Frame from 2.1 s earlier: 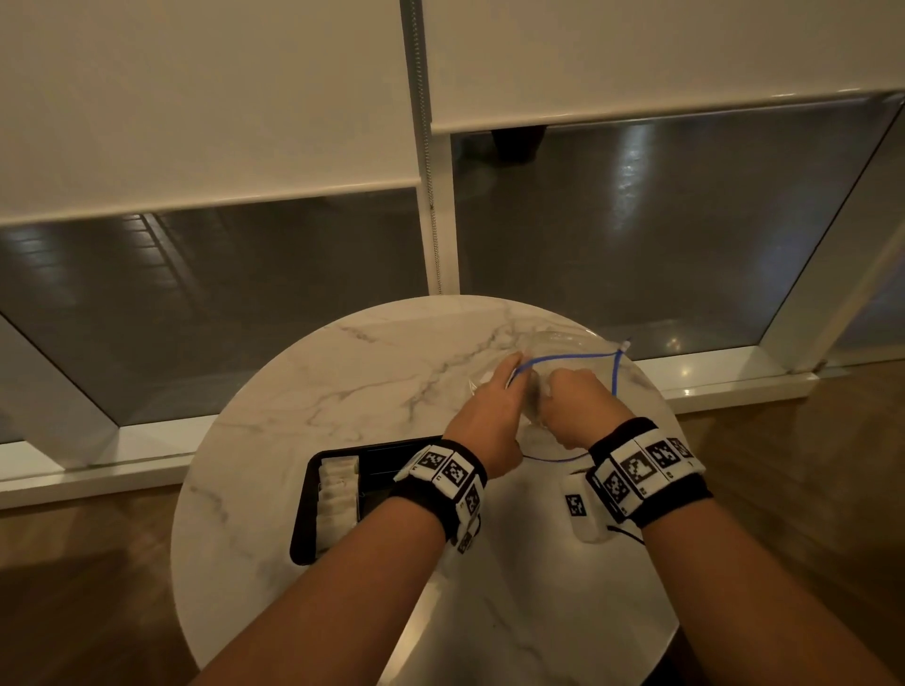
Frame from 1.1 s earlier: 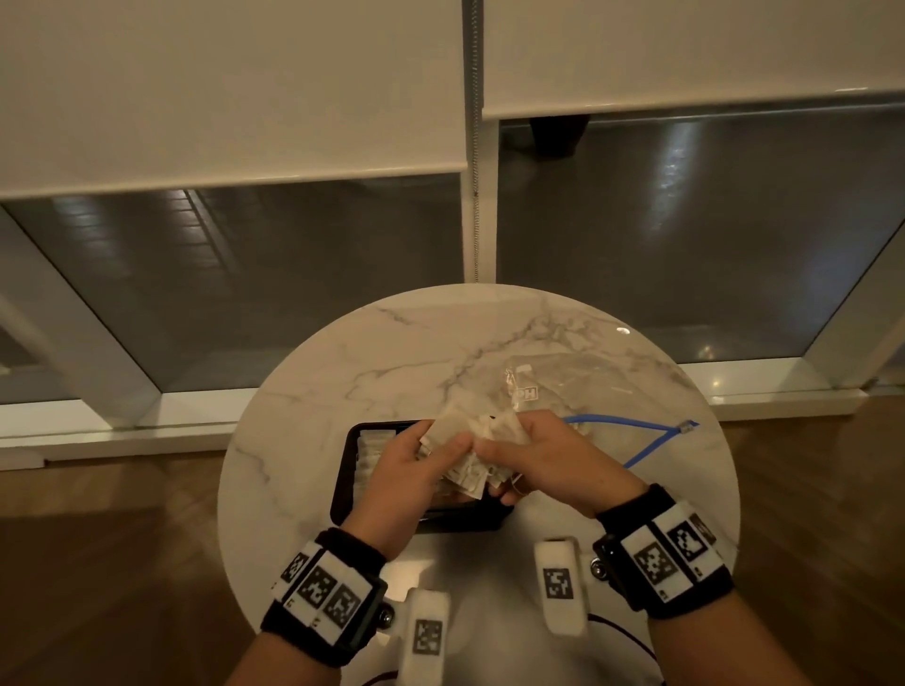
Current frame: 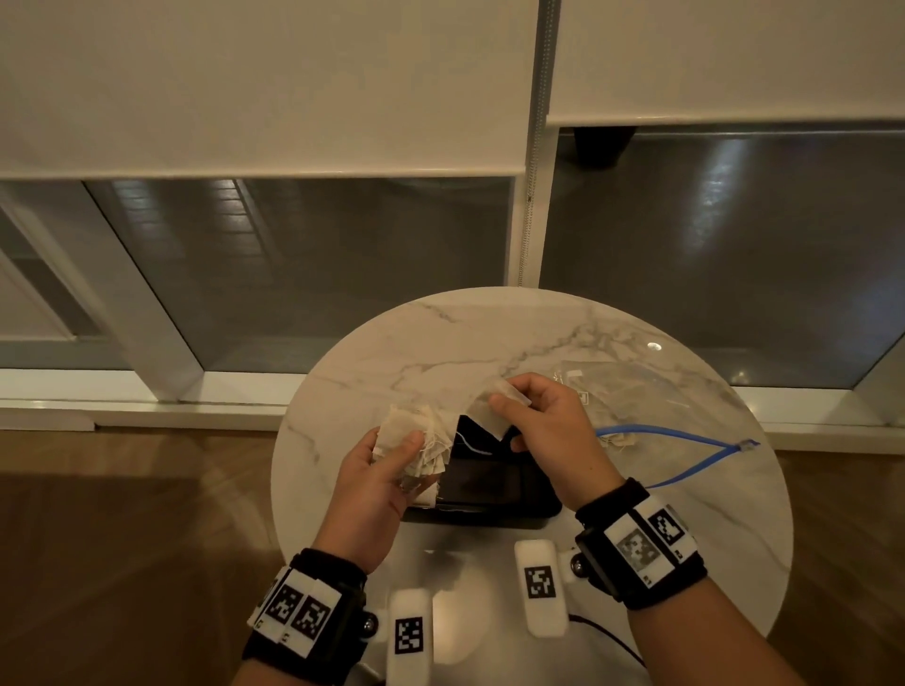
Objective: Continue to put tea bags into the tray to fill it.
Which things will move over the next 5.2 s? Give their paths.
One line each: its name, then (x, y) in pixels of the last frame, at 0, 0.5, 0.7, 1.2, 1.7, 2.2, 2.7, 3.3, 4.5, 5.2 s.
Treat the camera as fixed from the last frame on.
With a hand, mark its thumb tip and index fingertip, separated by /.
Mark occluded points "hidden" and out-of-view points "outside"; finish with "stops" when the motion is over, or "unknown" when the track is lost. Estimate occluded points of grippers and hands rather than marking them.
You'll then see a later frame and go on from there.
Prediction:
bunch of white tea bags: (416, 440) (343, 446) (343, 458) (342, 464) (358, 471) (356, 472) (354, 473) (356, 473) (443, 451) (432, 455)
white tea bag: (492, 409) (467, 429) (439, 447) (413, 462) (412, 489) (413, 490) (416, 491) stops
left hand: (417, 437)/(421, 419) (343, 440)/(344, 427) (345, 450)/(347, 441) (345, 457)/(345, 448) (362, 465)/(361, 457) (359, 466)/(357, 461) (358, 467)/(357, 461) (360, 469)/(357, 461) (436, 443)/(449, 431) (429, 447)/(436, 435)
right hand: (494, 395)/(492, 398) (475, 420)/(471, 413) (450, 439)/(446, 434) (425, 458)/(420, 447) (427, 489)/(422, 486) (430, 491)/(426, 488) (434, 483)/(438, 466) (438, 489)/(439, 471) (478, 433)/(475, 443) (482, 425)/(482, 421)

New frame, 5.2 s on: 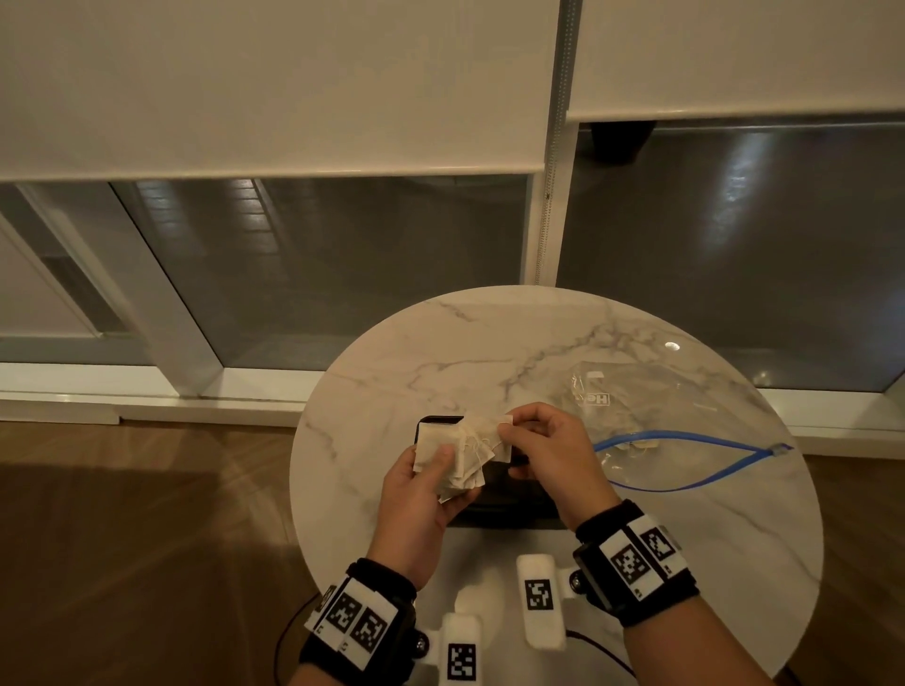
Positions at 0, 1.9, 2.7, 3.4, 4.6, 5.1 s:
bunch of white tea bags: (451, 455) (393, 473) (431, 441) (439, 439) (377, 462) (380, 466)
left hand: (448, 448)/(455, 436) (386, 464)/(387, 458) (423, 437)/(433, 423) (426, 434)/(437, 419) (375, 457)/(373, 440) (376, 463)/(378, 449)
right hand: (502, 426)/(502, 423) (502, 431)/(509, 432) (469, 448)/(459, 451) (483, 438)/(481, 444) (481, 444)/(486, 438) (483, 447)/(494, 439)

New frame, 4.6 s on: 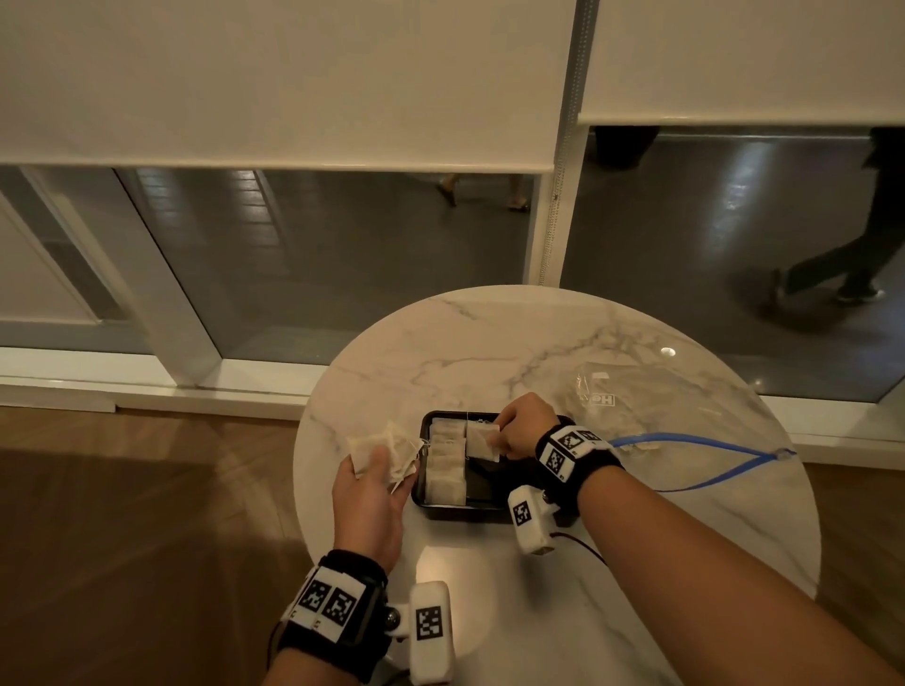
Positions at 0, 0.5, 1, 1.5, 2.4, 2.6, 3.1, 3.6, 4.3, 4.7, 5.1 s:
bunch of white tea bags: (385, 455) (387, 459) (389, 461) (385, 464) (388, 458) (403, 444) (437, 436) (439, 435) (451, 439) (441, 446) (403, 447)
white tea bag: hidden hidden hidden hidden hidden hidden hidden hidden hidden (496, 411) (527, 389)
left hand: (383, 450)/(380, 433) (383, 456)/(385, 442) (384, 457)/(384, 444) (382, 461)/(382, 447) (383, 455)/(382, 439) (399, 442)/(402, 425) (427, 430)/(437, 418) (440, 433)/(436, 417) (440, 436)/(443, 421) (438, 440)/(441, 426) (402, 443)/(405, 429)
right hand: (486, 441)/(491, 435) (487, 444)/(498, 436) (492, 436)/(497, 439) (488, 425)/(498, 432) (499, 426)/(502, 434) (480, 403)/(480, 420) (475, 416)/(474, 423) (465, 423)/(470, 422) (474, 399)/(480, 398) (504, 388)/(502, 389) (538, 371)/(539, 371)

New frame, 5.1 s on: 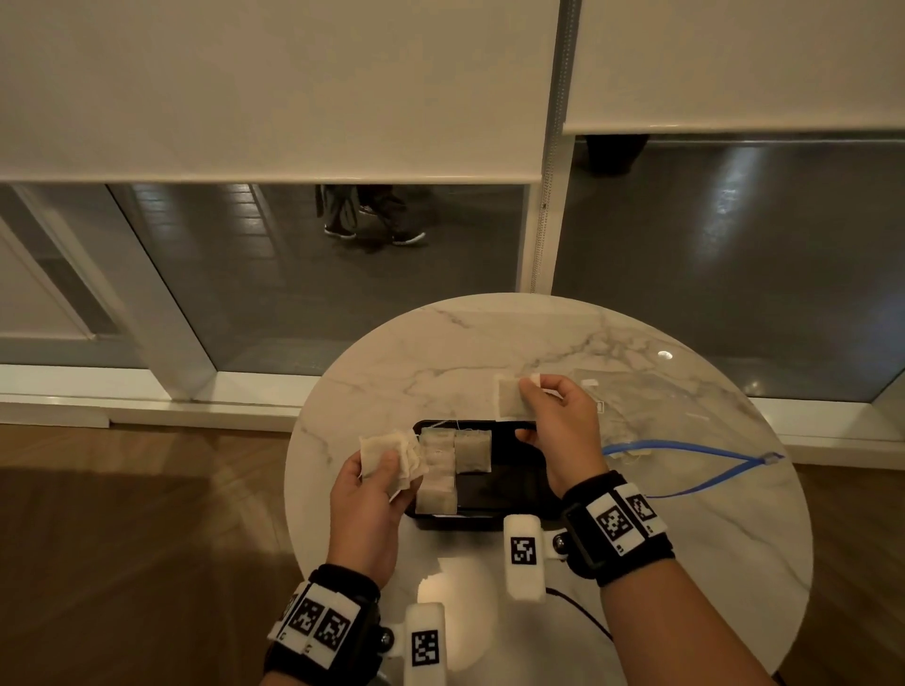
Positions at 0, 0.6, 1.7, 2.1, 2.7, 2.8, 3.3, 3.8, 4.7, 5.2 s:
bunch of white tea bags: (392, 458) (373, 467) (388, 473) (388, 472) (388, 470) (388, 471) (389, 468) (429, 455) (435, 456) (436, 460)
white tea bag: (515, 397) (492, 419) (475, 463) (473, 464) (473, 460) (472, 461) (472, 460) hidden hidden hidden
left hand: (391, 454)/(394, 440) (375, 460)/(372, 446) (387, 467)/(386, 458) (388, 467)/(385, 456) (389, 466)/(387, 455) (390, 466)/(387, 455) (390, 464)/(387, 453) (421, 451)/(428, 440) (426, 451)/(433, 440) (429, 456)/(437, 448)
right hand: (525, 379)/(527, 379) (497, 425)/(501, 411) (486, 471)/(486, 467) (474, 482)/(487, 472) (481, 476)/(490, 468) (478, 475)/(489, 468) (491, 464)/(492, 464) (474, 436)/(468, 445) (470, 457)/(471, 455) (498, 426)/(492, 427)

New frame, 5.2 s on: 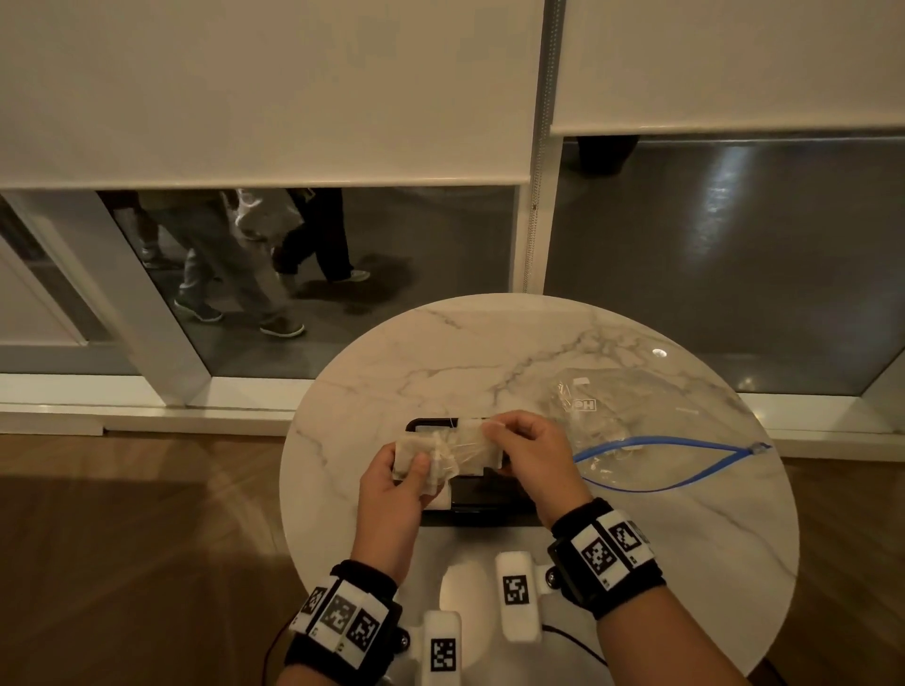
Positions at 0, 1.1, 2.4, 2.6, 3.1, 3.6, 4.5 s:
bunch of white tea bags: (428, 458) (390, 470) (394, 466) (394, 467) (416, 456) (413, 453) (383, 462)
white tea bag: (479, 443) (471, 465) (465, 464) (465, 464) hidden hidden (467, 467)
white tea bag: hidden hidden hidden hidden hidden (458, 445) (491, 436)
left hand: (422, 454)/(429, 446) (388, 463)/(395, 457) (391, 462)/(397, 452) (391, 462)/(397, 453) (410, 454)/(421, 440) (422, 448)/(430, 436) (393, 458)/(395, 448)
right hand: (489, 423)/(483, 424) (471, 450)/(474, 453) (479, 456)/(476, 450) (485, 454)/(479, 449) (452, 437)/(450, 439) (469, 438)/(466, 441) (508, 423)/(504, 428)

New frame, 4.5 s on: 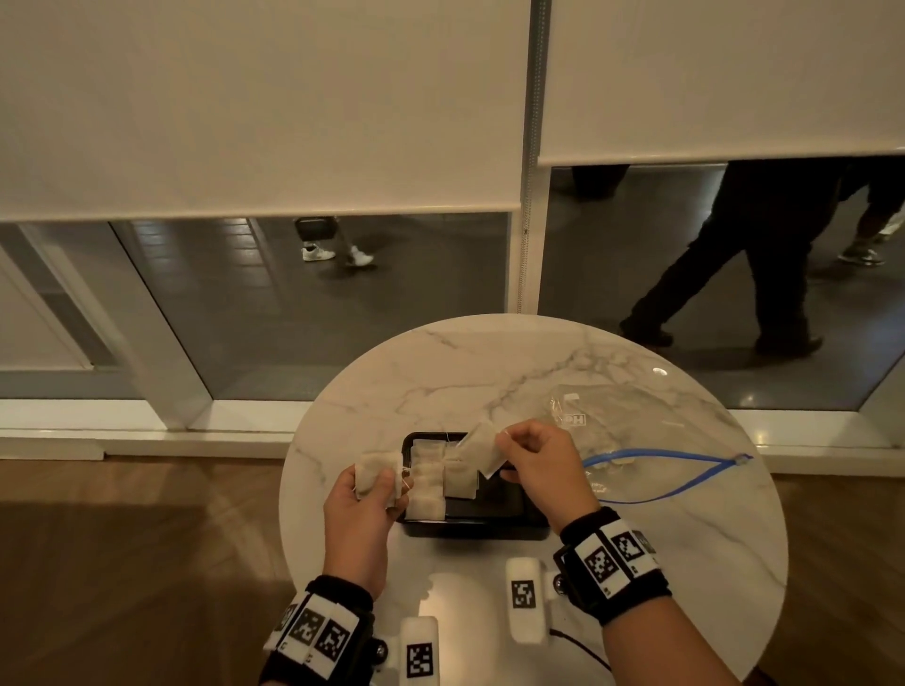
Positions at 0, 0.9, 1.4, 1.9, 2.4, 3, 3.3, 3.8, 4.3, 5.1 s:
bunch of white tea bags: (379, 475) (386, 493) (383, 493) (381, 491) (385, 475) (422, 463) (413, 459) (381, 472) (379, 494) (383, 496)
white tea bag: (482, 448) (461, 487) (460, 486) (459, 488) (461, 487) hidden hidden hidden hidden hidden
white tea bag: hidden hidden hidden hidden hidden (456, 467) (452, 462) (468, 470) (463, 486) (461, 496)
left hand: (389, 471)/(391, 462) (392, 490)/(395, 483) (390, 493)/(393, 484) (389, 489)/(392, 479) (388, 469)/(397, 457) (424, 458)/(430, 449) (416, 459)/(430, 450) (386, 470)/(397, 462) (385, 491)/(394, 483) (387, 494)/(396, 486)
right hand: (499, 436)/(495, 441) (473, 473)/(470, 474) (479, 475)/(465, 477) (476, 479)/(467, 470) (477, 442)/(476, 441) (449, 471)/(452, 469) (454, 459)/(456, 459) (475, 446)/(474, 449) (464, 465)/(464, 467) (476, 476)/(466, 475)

